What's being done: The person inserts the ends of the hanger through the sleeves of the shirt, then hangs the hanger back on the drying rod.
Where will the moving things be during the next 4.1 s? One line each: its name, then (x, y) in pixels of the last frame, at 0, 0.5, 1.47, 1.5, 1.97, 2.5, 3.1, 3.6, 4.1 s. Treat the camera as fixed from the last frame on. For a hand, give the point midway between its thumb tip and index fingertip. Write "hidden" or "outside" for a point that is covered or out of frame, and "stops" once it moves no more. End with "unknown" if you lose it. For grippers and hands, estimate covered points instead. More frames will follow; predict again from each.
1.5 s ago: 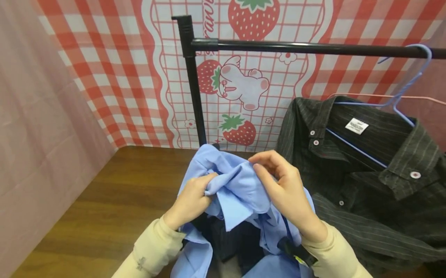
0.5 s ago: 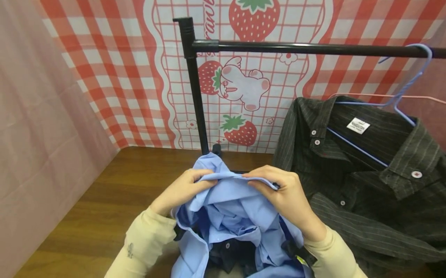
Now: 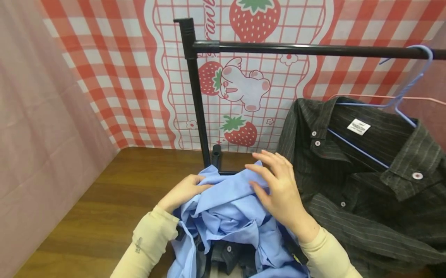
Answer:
light blue shirt: (233, 216) (234, 221) (244, 210) (245, 210) (250, 209) (250, 213) (244, 218) (240, 223) (243, 222)
left hand: (216, 187) (215, 188) (212, 184) (214, 186) (229, 205) (225, 207) (209, 181) (212, 177) (224, 211)
right hand: (249, 176) (233, 192) (262, 154) (263, 153) (267, 149) (261, 165) (270, 171) (274, 178) (291, 167)

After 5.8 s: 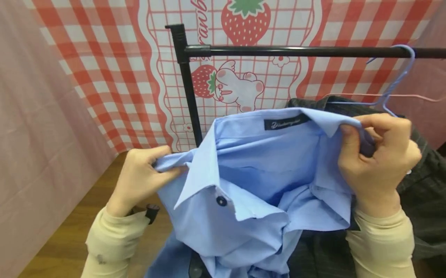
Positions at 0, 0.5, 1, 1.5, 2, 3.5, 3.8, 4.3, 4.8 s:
light blue shirt: (251, 201) (240, 189) (241, 194) (230, 216) (222, 217) (232, 228) (228, 223) (226, 220) (229, 215)
left hand: (178, 166) (139, 132) (148, 135) (173, 154) (163, 158) (220, 196) (205, 180) (199, 161) (209, 159)

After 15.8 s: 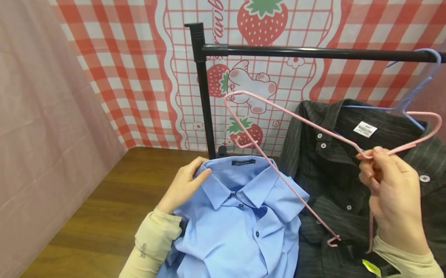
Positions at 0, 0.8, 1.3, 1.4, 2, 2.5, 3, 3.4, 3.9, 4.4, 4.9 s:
pink wire hanger: (321, 166) (327, 141) (322, 106) (322, 98) (315, 83) (245, 96) (206, 139) (202, 150) (199, 159) (215, 168) (243, 155)
left hand: (217, 167) (221, 170) (223, 171) (223, 171) (224, 172) (222, 168) (216, 165) (211, 164) (208, 164) (198, 161) (195, 158)
right hand: (370, 154) (375, 152) (369, 117) (370, 111) (354, 96) (303, 107) (267, 122) (262, 129) (264, 138) (257, 153) (282, 142)

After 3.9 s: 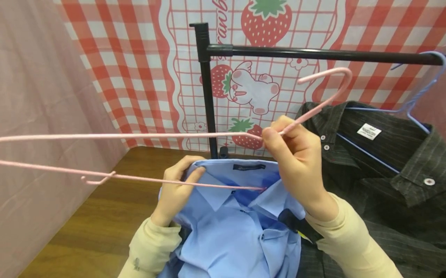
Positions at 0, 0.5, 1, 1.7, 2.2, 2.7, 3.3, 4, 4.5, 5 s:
light blue shirt: (237, 225) (236, 225) (242, 222) (244, 223) (247, 222) (248, 222) (246, 225) (248, 223) (248, 223) (244, 221)
pink wire hanger: (202, 160) (219, 169) (247, 156) (262, 163) (264, 167) (262, 169) (267, 172) (265, 173) (265, 176) (265, 180)
left hand: (210, 165) (201, 161) (198, 159) (196, 161) (187, 156) (193, 155) (180, 161) (177, 162) (184, 161) (170, 162)
right hand: (268, 139) (261, 154) (286, 144) (305, 151) (310, 157) (302, 161) (308, 164) (302, 169) (299, 172) (297, 178)

